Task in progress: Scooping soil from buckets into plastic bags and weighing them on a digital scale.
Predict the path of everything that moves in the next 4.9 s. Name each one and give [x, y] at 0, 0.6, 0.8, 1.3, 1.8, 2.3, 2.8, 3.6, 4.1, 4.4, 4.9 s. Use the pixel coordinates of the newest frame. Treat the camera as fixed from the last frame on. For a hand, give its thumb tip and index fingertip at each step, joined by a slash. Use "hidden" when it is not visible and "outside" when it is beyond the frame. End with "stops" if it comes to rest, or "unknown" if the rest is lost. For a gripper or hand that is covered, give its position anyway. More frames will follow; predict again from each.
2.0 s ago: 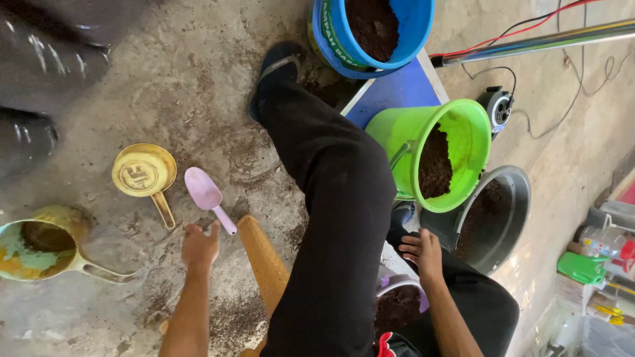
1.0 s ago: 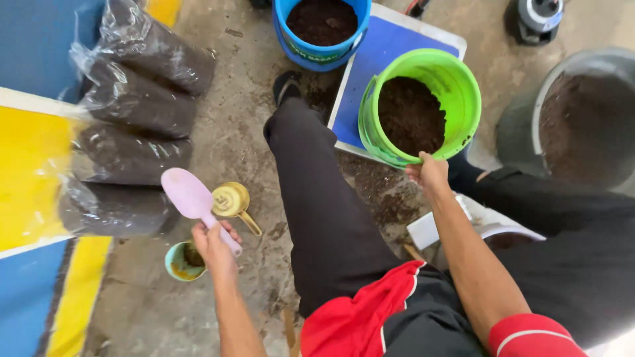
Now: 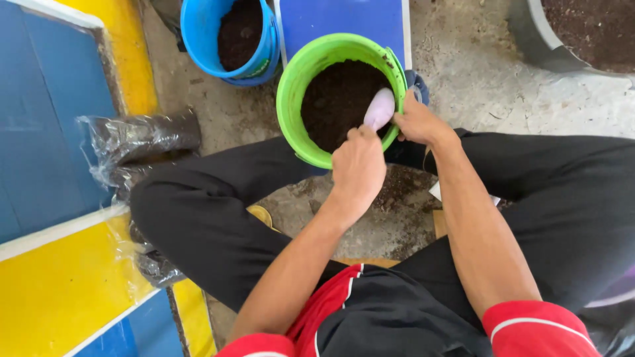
pink plastic scoop: [378, 111] [337, 118] [367, 94] [331, 82] [341, 77] [356, 78] [350, 85] [334, 71] [348, 72] [328, 80] [325, 72]
left hand: [367, 145]/[361, 141] [325, 171]/[319, 139] [341, 146]/[339, 115] [319, 90]/[305, 91] [331, 84]/[322, 85] [342, 92]/[339, 93] [345, 92]/[337, 93] [325, 90]/[315, 92] [337, 87]/[329, 91] [312, 86]/[308, 82] [336, 83]/[310, 83]
right hand: [394, 115]/[398, 99] [387, 116]/[397, 102] [387, 118]/[399, 105] [391, 107]/[407, 103] [389, 90]/[399, 76] [392, 103]/[407, 67] [394, 102]/[403, 62] [401, 117]/[414, 81] [394, 130]/[408, 95] [399, 102]/[406, 60] [399, 99]/[402, 73]

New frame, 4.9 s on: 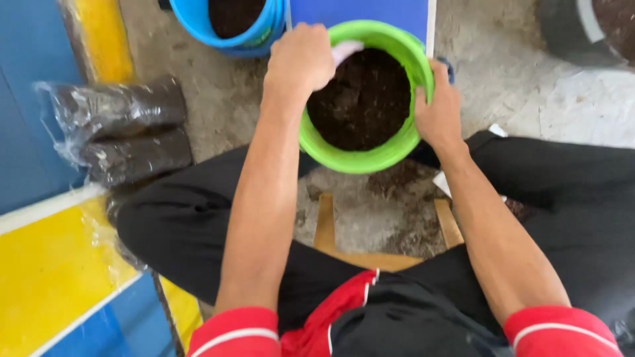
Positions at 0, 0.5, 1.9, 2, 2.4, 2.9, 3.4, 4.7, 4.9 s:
pink plastic scoop: [343, 51] [349, 51] [368, 52] [367, 62] [351, 70] [339, 73] [336, 62] [356, 54] [354, 60]
green bucket of soil: [361, 96] [363, 93] [369, 71] [370, 82] [363, 88] [373, 85] [366, 97] [374, 87] [365, 80]
left hand: [355, 65]/[324, 61] [336, 65]/[325, 61] [360, 72]/[352, 76] [358, 70]/[347, 72] [341, 77]/[340, 65] [325, 78]/[316, 78] [341, 75]/[313, 77] [352, 70]/[337, 77] [337, 87]/[335, 78]
right hand: [421, 89]/[429, 60] [423, 87]/[432, 53] [414, 125]/[447, 81] [419, 121]/[450, 74] [413, 119]/[461, 100] [430, 103]/[459, 82] [421, 114]/[429, 63] [401, 137]/[438, 103] [419, 131]/[444, 97]

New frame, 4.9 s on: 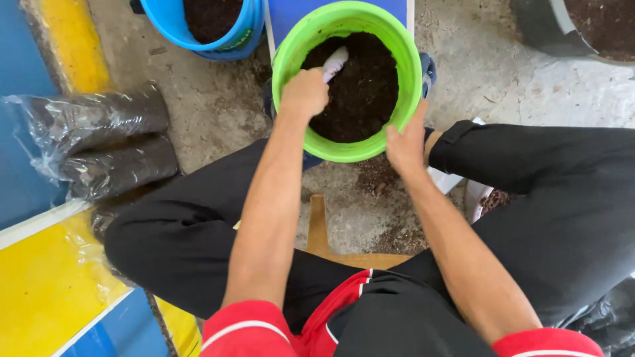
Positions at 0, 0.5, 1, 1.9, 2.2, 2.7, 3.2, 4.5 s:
pink plastic scoop: [334, 63] [322, 82] [327, 79] [322, 90] [335, 73] [332, 71] [322, 91] [337, 70]
green bucket of soil: [346, 82] [344, 100] [345, 96] [348, 90] [344, 96] [351, 84] [348, 108] [352, 88]
left hand: [320, 90]/[317, 81] [313, 95]/[310, 93] [318, 74]/[309, 73] [307, 94]/[307, 91] [330, 92]/[326, 65] [322, 85]/[318, 79] [309, 93]/[309, 80] [331, 81]/[324, 61]
right hand: [400, 130]/[421, 97] [396, 134]/[417, 98] [407, 96]/[409, 59] [411, 87]/[419, 46] [397, 109]/[430, 84] [410, 91]/[428, 58] [406, 104]/[417, 84] [418, 93]/[466, 57]

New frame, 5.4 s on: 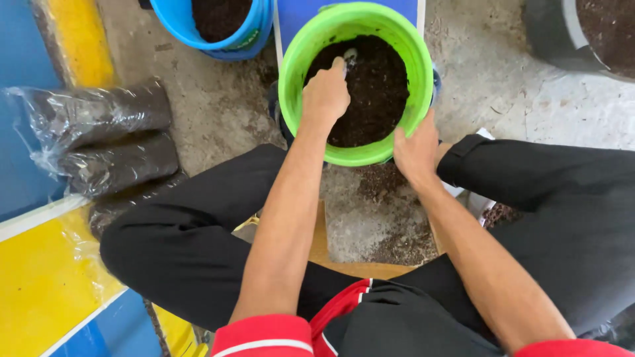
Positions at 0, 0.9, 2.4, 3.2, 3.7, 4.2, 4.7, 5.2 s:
pink plastic scoop: [348, 59] [335, 68] [329, 71] [329, 80] [332, 80] [328, 74] [317, 68] [315, 80]
green bucket of soil: [355, 84] [353, 96] [348, 85] [361, 81] [363, 82] [357, 102] [347, 96] [353, 109]
left hand: [337, 78]/[337, 56] [328, 83]/[318, 78] [328, 89]/[317, 82] [314, 97]/[305, 78] [324, 77]/[311, 83] [327, 82]/[309, 85] [310, 77]/[296, 79] [307, 89]/[297, 83]
right hand: [403, 126]/[418, 103] [409, 86]/[462, 53] [406, 71]/[414, 42] [411, 114]/[431, 96] [422, 107]/[441, 60] [400, 136]/[422, 109] [405, 87]/[419, 65] [410, 95]/[418, 60]

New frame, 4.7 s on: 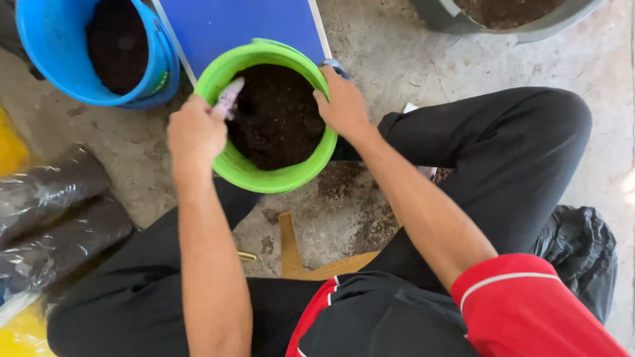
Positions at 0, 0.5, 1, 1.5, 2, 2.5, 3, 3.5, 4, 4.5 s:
pink plastic scoop: [227, 99] [229, 111] [232, 110] [246, 97] [264, 91] [268, 93] [252, 86] [252, 96] [244, 83] [250, 107]
green bucket of soil: [266, 116] [276, 126] [272, 115] [269, 119] [273, 114] [273, 120] [281, 108] [274, 107] stops
left hand: [222, 110]/[210, 115] [223, 121]/[213, 118] [223, 121]/[213, 121] [238, 112]/[233, 107] [260, 104]/[259, 97] [261, 110]/[261, 109] [246, 110]/[243, 111] [250, 111]/[246, 113] [238, 106]/[232, 102] [242, 130]/[238, 127]
right hand: [316, 93]/[320, 71] [323, 99]/[318, 67] [323, 96]/[322, 73] [332, 129]/[336, 88] [330, 113]/[331, 92] [316, 96]/[329, 40] [328, 78]/[324, 50] [321, 76]/[299, 34] [330, 111]/[337, 91] [329, 124]/[342, 107]

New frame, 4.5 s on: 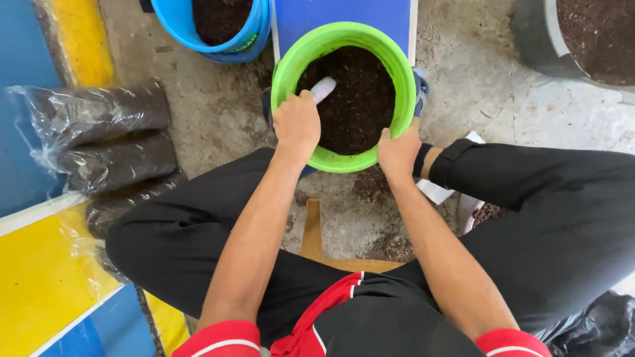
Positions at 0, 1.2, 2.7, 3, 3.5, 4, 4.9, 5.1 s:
pink plastic scoop: [321, 90] [334, 97] [334, 102] [340, 85] [337, 75] [329, 81] [336, 111] [332, 93]
left hand: [307, 109]/[304, 105] [325, 109]/[321, 104] [327, 110]/[320, 113] [326, 93]/[323, 90] [328, 79]/[322, 81] [317, 98]/[316, 93] [323, 114]/[320, 106] [329, 103]/[314, 109]
right hand: [389, 128]/[408, 115] [394, 119]/[420, 91] [389, 145]/[412, 125] [382, 141]/[414, 117] [392, 97]/[400, 58] [406, 105]/[406, 68] [403, 116]/[416, 100] [399, 92]/[410, 66]

